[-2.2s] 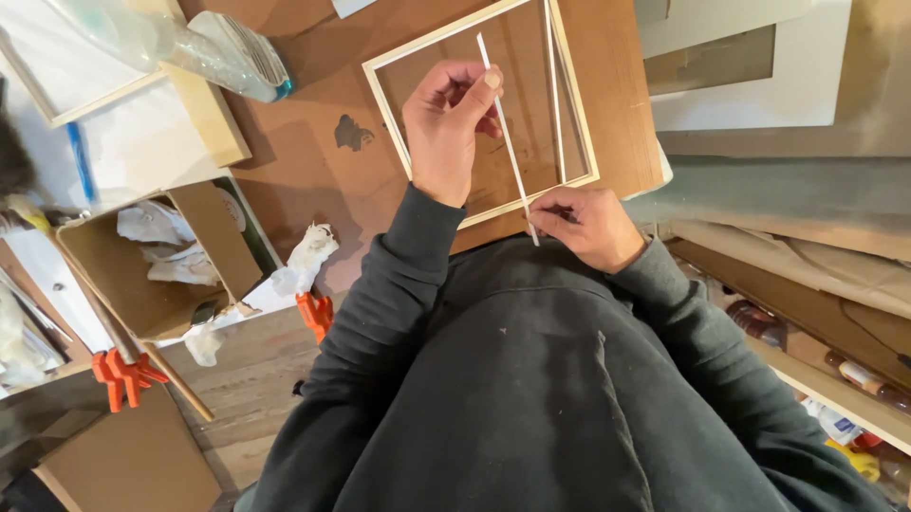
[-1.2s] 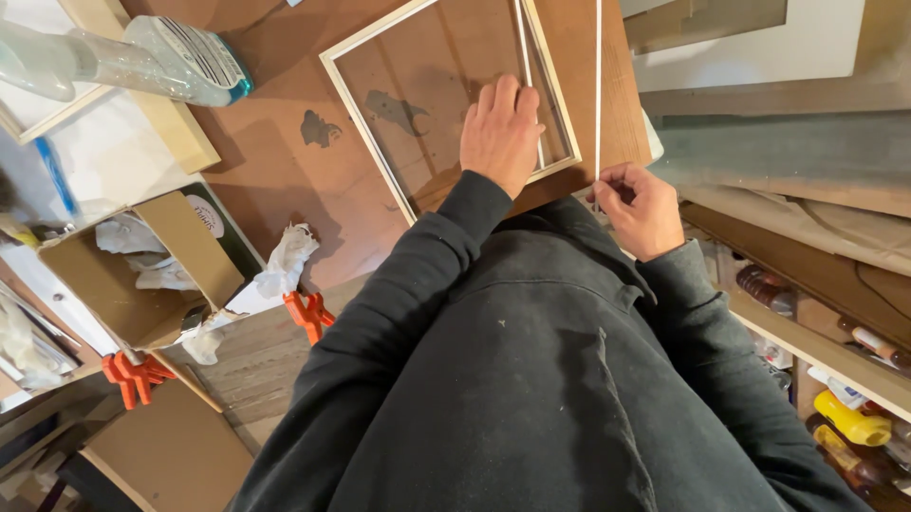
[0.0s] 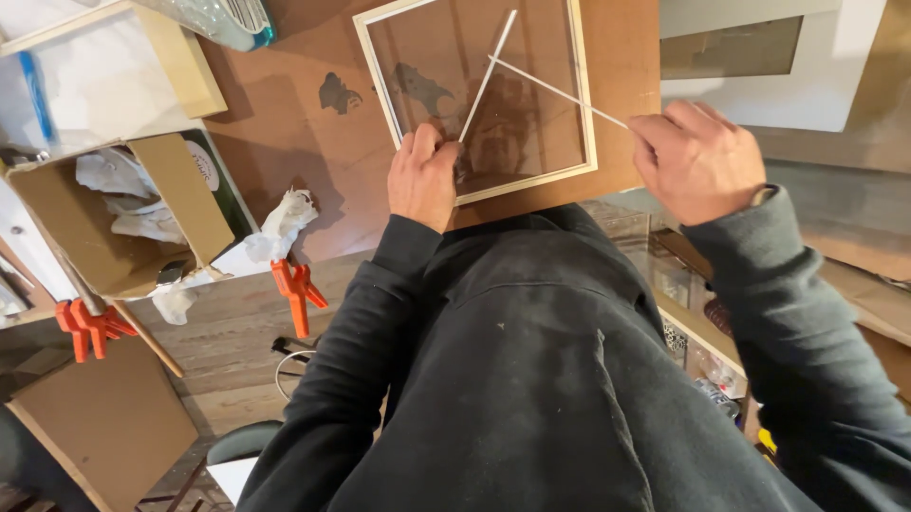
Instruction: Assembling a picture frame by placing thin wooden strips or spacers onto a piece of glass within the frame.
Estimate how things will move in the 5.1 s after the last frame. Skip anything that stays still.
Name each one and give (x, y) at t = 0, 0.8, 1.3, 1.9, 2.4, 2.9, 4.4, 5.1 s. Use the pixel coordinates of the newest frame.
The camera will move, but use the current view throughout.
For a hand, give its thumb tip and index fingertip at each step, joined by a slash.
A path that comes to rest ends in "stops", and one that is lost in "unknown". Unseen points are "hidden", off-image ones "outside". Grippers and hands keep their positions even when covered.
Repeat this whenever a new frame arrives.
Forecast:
long thin white spacer strip: (576, 101) (608, 208) (608, 193) (591, 87) stops
thin white spacer strip: (481, 91) (503, 164) (506, 163) (495, 169) (494, 171) (488, 171) (498, 183) (487, 199)
left hand: (451, 160)/(457, 150) (475, 206)/(484, 182) (428, 183)/(425, 172) (408, 199)/(406, 195) (405, 199)/(403, 196) (406, 200)/(403, 198) (402, 210)/(402, 210) (422, 221)/(419, 219)
right hand: (643, 142)/(638, 131) (683, 244)/(680, 232) (691, 228)/(687, 219) (620, 154)/(626, 148) (581, 141)/(587, 139) (577, 145)/(585, 137) (589, 172)/(589, 168) (561, 178)/(563, 174)

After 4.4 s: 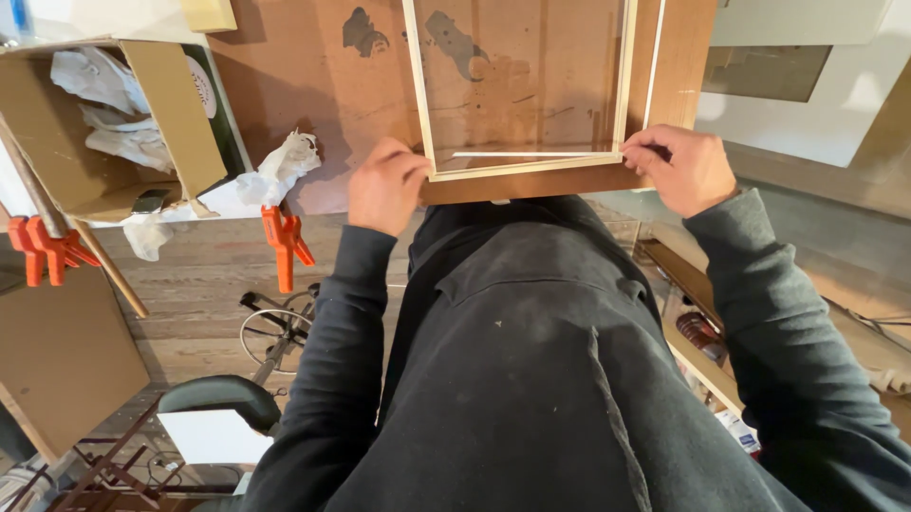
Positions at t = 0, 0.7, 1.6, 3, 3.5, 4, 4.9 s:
long thin white spacer strip: (655, 57) (655, 57) (655, 57) (629, 48) (632, 51) (637, 50) (619, 48)
left hand: (426, 168)/(426, 168) (445, 183)/(442, 181) (441, 180)/(434, 182) (498, 152)/(495, 148) (485, 152)/(481, 150) (483, 153)/(478, 151) unknown
right hand: (630, 152)/(629, 149) (600, 155)/(602, 152) (623, 156)/(630, 150) (633, 137)/(642, 138) (635, 116)/(639, 118) (641, 108)/(646, 109) (636, 101)/(645, 102)

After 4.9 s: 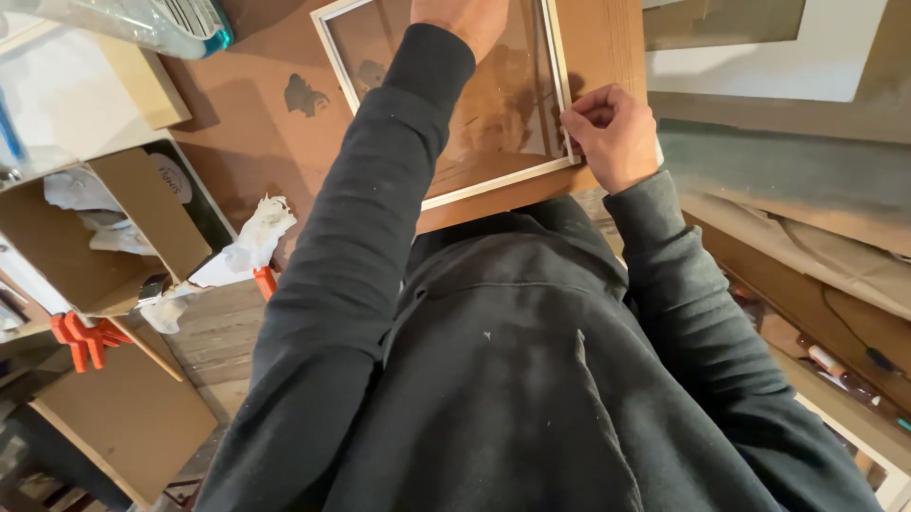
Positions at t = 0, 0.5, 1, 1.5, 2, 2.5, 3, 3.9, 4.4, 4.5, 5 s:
light wooden picture frame with glass: (463, 85) (463, 85) (463, 85) (463, 85) (463, 85) (463, 85) (463, 85) (494, 111) (499, 118) (490, 129) (482, 116)
long thin white spacer strip: (552, 60) (565, 78) (578, 97) stops
right hand: (570, 114)/(580, 113) (594, 112)/(602, 112) (574, 131)/(587, 124) (595, 147)/(596, 136) (604, 175)/(593, 169) (609, 175)/(600, 166) (618, 163)/(597, 166) (590, 65)/(588, 54) unknown

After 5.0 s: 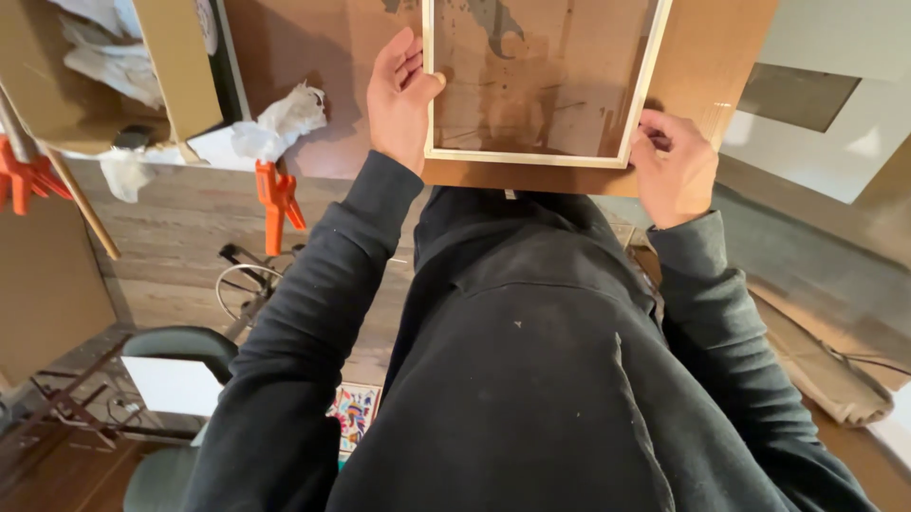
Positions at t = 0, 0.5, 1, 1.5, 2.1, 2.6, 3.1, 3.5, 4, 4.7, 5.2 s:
light wooden picture frame with glass: (538, 60) (516, 65) (516, 65) (516, 65) (516, 65) (516, 65) (516, 65) (516, 65) (516, 65) (516, 65) (521, 26)
long thin white spacer strip: (527, 155) (507, 157) (471, 161) (466, 163) (461, 162) (505, 154) (500, 160) (507, 158) (502, 159) (515, 154) (520, 140)
left hand: (433, 82)/(408, 33) (414, 157)/(414, 139) (418, 163)/(416, 163) (420, 165)/(417, 159) (410, 161)/(410, 160) (404, 149)/(395, 147) (392, 143)/(408, 135) (393, 143)/(405, 137) (405, 162)/(406, 159) (420, 158)/(414, 161) (422, 151)/(420, 148)
right hand: (638, 133)/(642, 117) (521, 160)/(525, 152) (478, 166)/(486, 162) (472, 165)/(484, 161) (472, 160)/(479, 159) (463, 164)/(465, 153) (507, 159)/(507, 154) (479, 161)/(481, 155) (476, 160)/(480, 155) (657, 151)/(662, 144) (613, 184)/(616, 151)

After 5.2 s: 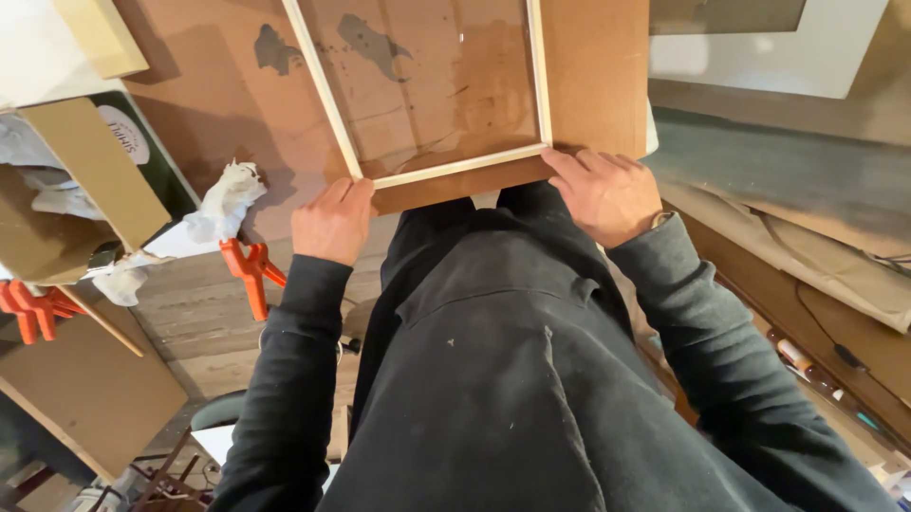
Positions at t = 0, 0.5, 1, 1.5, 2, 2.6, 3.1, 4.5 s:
light wooden picture frame with glass: (424, 60) (419, 61) (422, 59) (422, 83) stops
long thin white spacer strip: (455, 164) (455, 164) (441, 182) (430, 188) (435, 182) (563, 27) (558, 23) (477, 81)
left hand: (371, 196)/(367, 195) (366, 194)/(365, 189) (355, 199)/(352, 201) (333, 213)/(324, 213) (346, 203)/(344, 192) (348, 175)/(328, 151) (348, 176)/(331, 152) (348, 182)/(328, 163)
right hand: (556, 182)/(549, 150) (554, 175)/(548, 149) (534, 164)/(536, 161) (524, 171)/(527, 167) (536, 173)/(540, 168) (602, 121)/(600, 126) (598, 121)/(594, 128) (522, 40)/(520, 32)

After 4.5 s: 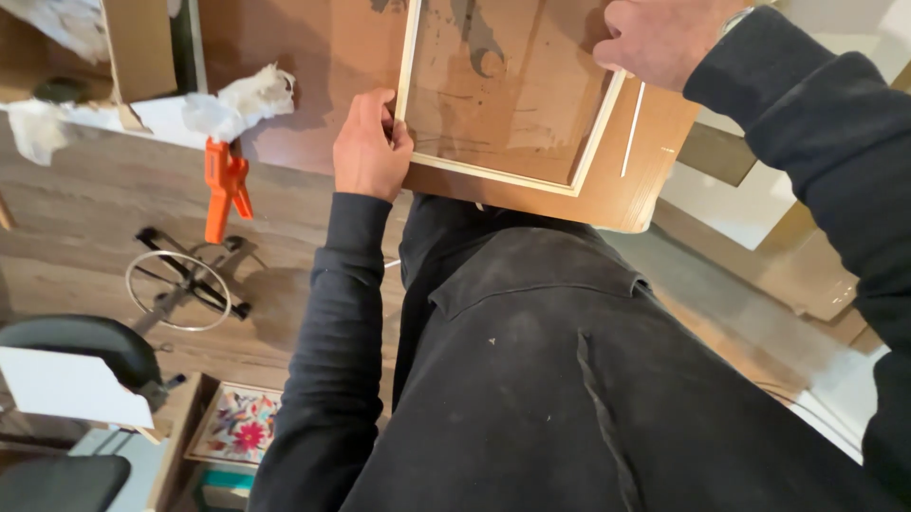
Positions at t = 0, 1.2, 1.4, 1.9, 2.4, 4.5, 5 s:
long thin white spacer strip: (641, 91) (641, 91) (641, 91) (641, 91) (641, 91) (679, 27) (697, 17)
thin white spacer strip: (615, 71) (532, 137) (508, 165) (476, 164) (484, 165) (474, 137) (474, 137)
left hand: (398, 126)/(390, 97) (370, 139)/(368, 102) (381, 152)/(385, 117) (388, 157)/(393, 144) (392, 149)/(392, 147) unknown
right hand: (624, 64)/(625, 56) (575, 148)/(579, 141) (548, 173)/(548, 167) (502, 169)/(502, 163) (515, 166)/(519, 157) (631, 135)/(643, 142) (627, 141)/(632, 138)

